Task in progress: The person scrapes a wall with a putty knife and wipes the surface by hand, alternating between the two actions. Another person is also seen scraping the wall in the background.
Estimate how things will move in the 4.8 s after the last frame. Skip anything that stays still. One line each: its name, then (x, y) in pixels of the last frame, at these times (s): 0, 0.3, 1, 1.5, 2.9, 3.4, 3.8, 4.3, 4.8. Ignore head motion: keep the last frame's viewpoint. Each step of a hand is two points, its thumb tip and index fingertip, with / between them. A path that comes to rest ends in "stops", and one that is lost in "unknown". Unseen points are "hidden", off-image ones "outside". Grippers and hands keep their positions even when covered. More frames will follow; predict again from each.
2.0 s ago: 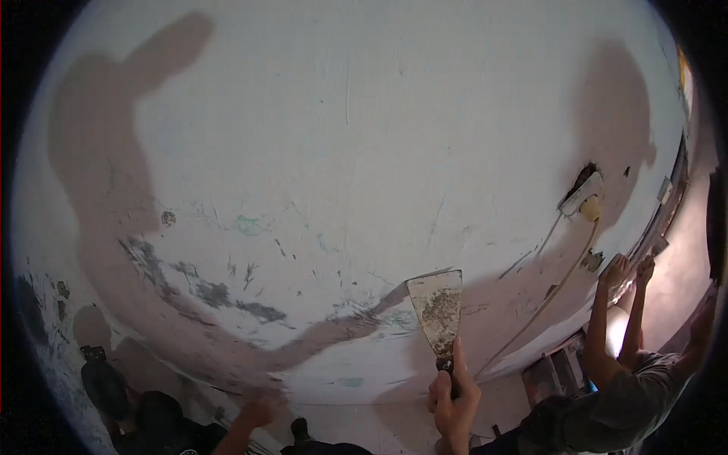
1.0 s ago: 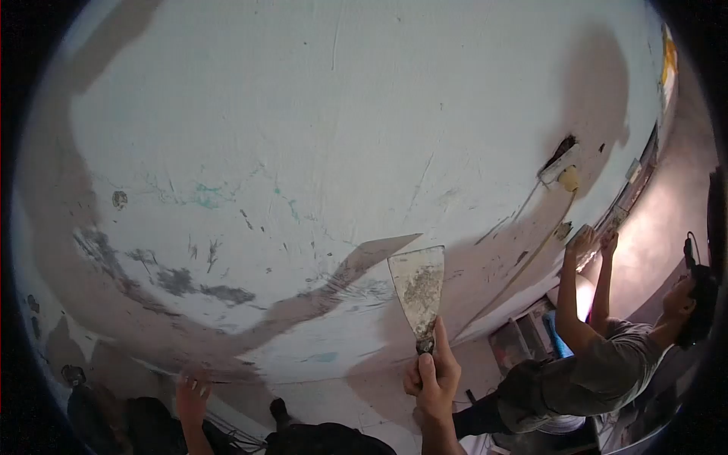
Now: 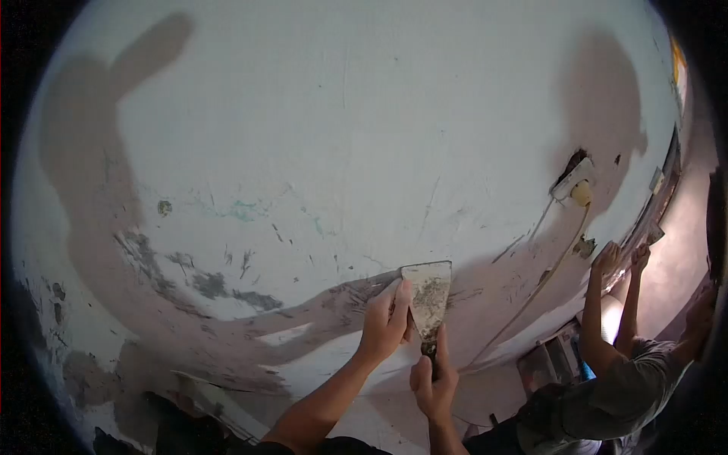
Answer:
metal putty knife with dark handle: (428, 309) (428, 308) (463, 352) (432, 308) (438, 300) (439, 300) (439, 300) (438, 299) (443, 297)
left hand: (406, 283)/(413, 305) (403, 284)/(412, 304) (405, 336)/(412, 331) (405, 294)/(412, 310) (410, 286)/(416, 303) (410, 287)/(424, 298) (410, 287)/(417, 306) (407, 285)/(414, 307) (413, 283)/(419, 305)
right hand: (425, 358)/(439, 329) (425, 359)/(442, 328) (450, 391)/(470, 370) (437, 356)/(449, 327) (446, 355)/(457, 325) (446, 353)/(454, 325) (449, 352)/(457, 326) (452, 348)/(458, 322) (457, 346)/(462, 322)

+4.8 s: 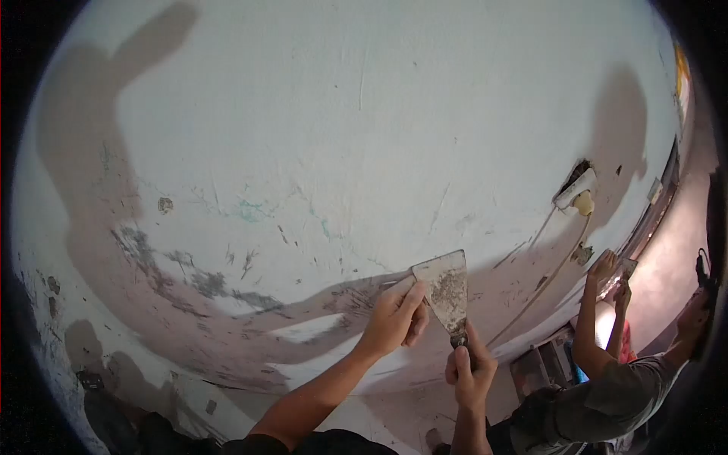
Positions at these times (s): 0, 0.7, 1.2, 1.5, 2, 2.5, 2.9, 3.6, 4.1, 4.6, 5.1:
metal putty knife with dark handle: (448, 299) (454, 296) (455, 308) (448, 308) (440, 304) (457, 318) (448, 303) (449, 308) (448, 299) (447, 314) (447, 306)
left hand: (420, 285)/(425, 307) (427, 282)/(434, 299) (426, 287)/(435, 306) (419, 293)/(430, 305) (410, 296)/(416, 317) (393, 326)/(402, 332) (358, 357)/(366, 362) (332, 375)/(339, 380) (328, 380)/(335, 385) (328, 382)/(336, 387) (324, 383)/(330, 388)
right hand: (460, 348)/(464, 324) (466, 348)/(471, 322) (464, 353)/(468, 327) (459, 356)/(463, 333) (447, 361)/(458, 332) (462, 362)/(471, 337) (458, 356)/(467, 331) (458, 361)/(466, 333) (454, 352)/(463, 325) (454, 365)/(464, 337) (453, 362)/(463, 335)

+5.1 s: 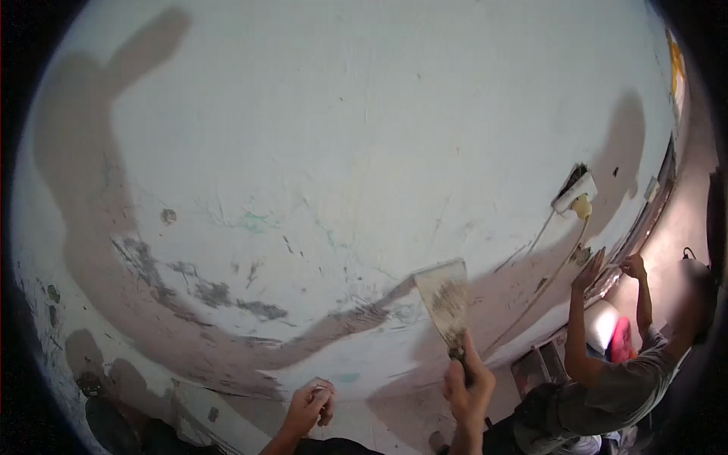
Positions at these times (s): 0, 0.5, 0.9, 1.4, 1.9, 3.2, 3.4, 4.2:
metal putty knife with dark handle: (448, 311) (433, 306) (441, 309) (439, 321) (448, 309) (418, 322) (415, 324) (440, 328)
left hand: (328, 389)/(334, 394) (343, 396)/(349, 401) (341, 398)/(348, 403) (348, 397)/(354, 402) (348, 393)/(354, 397) (403, 310)/(415, 314) (399, 310)/(408, 311) (389, 333)/(389, 329)
right hand: (456, 366)/(465, 338) (444, 360)/(455, 331) (451, 362)/(462, 332) (449, 370)/(459, 339) (452, 363)/(465, 333) (412, 370)/(427, 340) (405, 371)/(421, 342) (443, 374)/(456, 343)

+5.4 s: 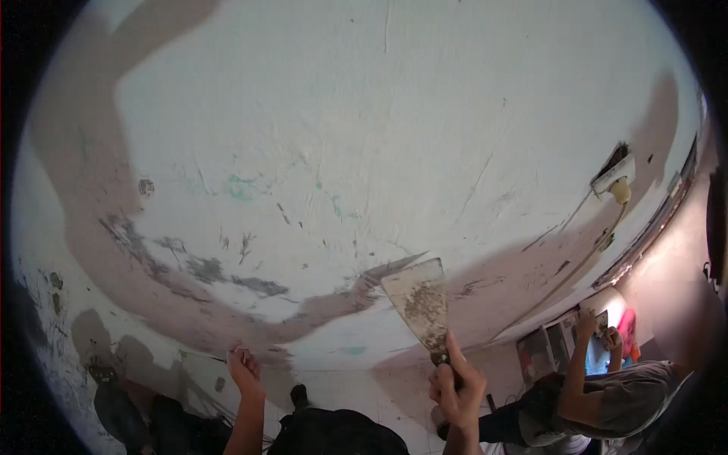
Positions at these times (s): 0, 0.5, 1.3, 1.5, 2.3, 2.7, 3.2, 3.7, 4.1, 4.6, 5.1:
metal putty knife with dark handle: (425, 313) (416, 309) (417, 308) (412, 314) (452, 288) (464, 307) (478, 281) (480, 291) (474, 297) (473, 303) (496, 275)
left hand: (235, 347)/(243, 347) (395, 316)/(412, 333) (413, 304)/(421, 338) (407, 306)/(421, 334) (395, 330)/(406, 345) (295, 355)/(313, 366) (296, 354)/(315, 369) (306, 364)/(323, 378) (318, 365)/(332, 380) (324, 368)/(337, 384) (354, 366)/(365, 381)
right hand: (441, 362)/(445, 331) (434, 364)/(438, 333) (429, 367)/(435, 332) (431, 374)/(439, 338) (466, 348)/(475, 316) (472, 354)/(475, 327) (486, 338)/(491, 308) (488, 343)/(494, 312) (486, 352)/(491, 321) (489, 349)/(493, 318) (508, 331)/(513, 301)

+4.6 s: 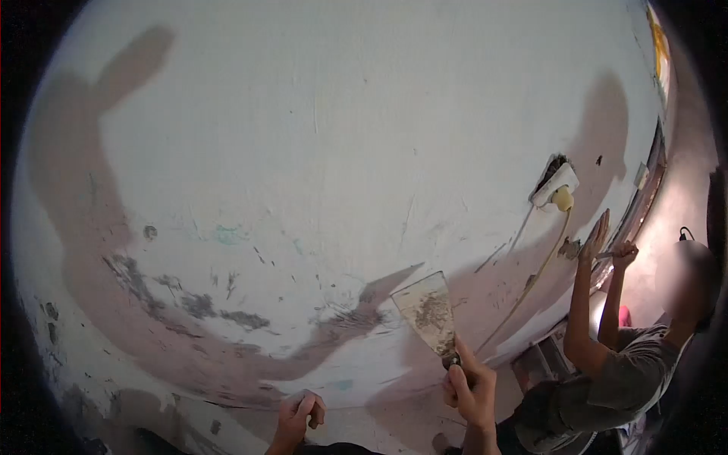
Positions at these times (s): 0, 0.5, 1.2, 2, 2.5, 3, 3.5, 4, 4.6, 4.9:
metal putty knife with dark handle: (433, 322) (452, 296) (473, 301) (484, 296) (485, 281) (480, 291) (487, 294) (482, 277) (447, 299) (456, 326)
left hand: (306, 392)/(321, 407) (334, 389)/(346, 402) (338, 390)/(349, 404) (328, 396)/(339, 408) (328, 393)/(340, 406) (327, 396)/(336, 409) (325, 396)/(334, 409) (305, 395)/(318, 405) (292, 395)/(305, 407) (315, 395)/(324, 406)
right hand: (453, 362)/(455, 333) (469, 343)/(472, 317) (482, 341)/(487, 313) (492, 335)/(497, 308) (493, 325)/(500, 299) (488, 335)/(495, 306) (490, 332)/(496, 304) (489, 324)/(496, 296) (460, 344)/(466, 320) (465, 362)/(469, 335)

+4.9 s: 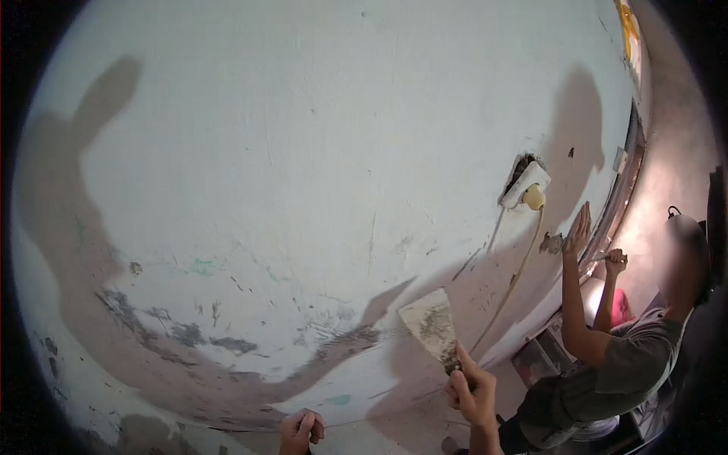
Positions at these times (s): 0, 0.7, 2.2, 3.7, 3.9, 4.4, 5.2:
metal putty knife with dark handle: (438, 334) (401, 332) (349, 352) (346, 352) (345, 352) (344, 350) (349, 348)
left hand: (309, 413)/(320, 422) (327, 416)/(339, 427) (339, 328)/(355, 330) (332, 327)/(343, 339) (333, 324)/(342, 334) (333, 323)/(342, 333) (340, 322)/(349, 328)
right hand: (451, 369)/(452, 343) (427, 371)/(427, 340) (372, 392)/(373, 363) stops

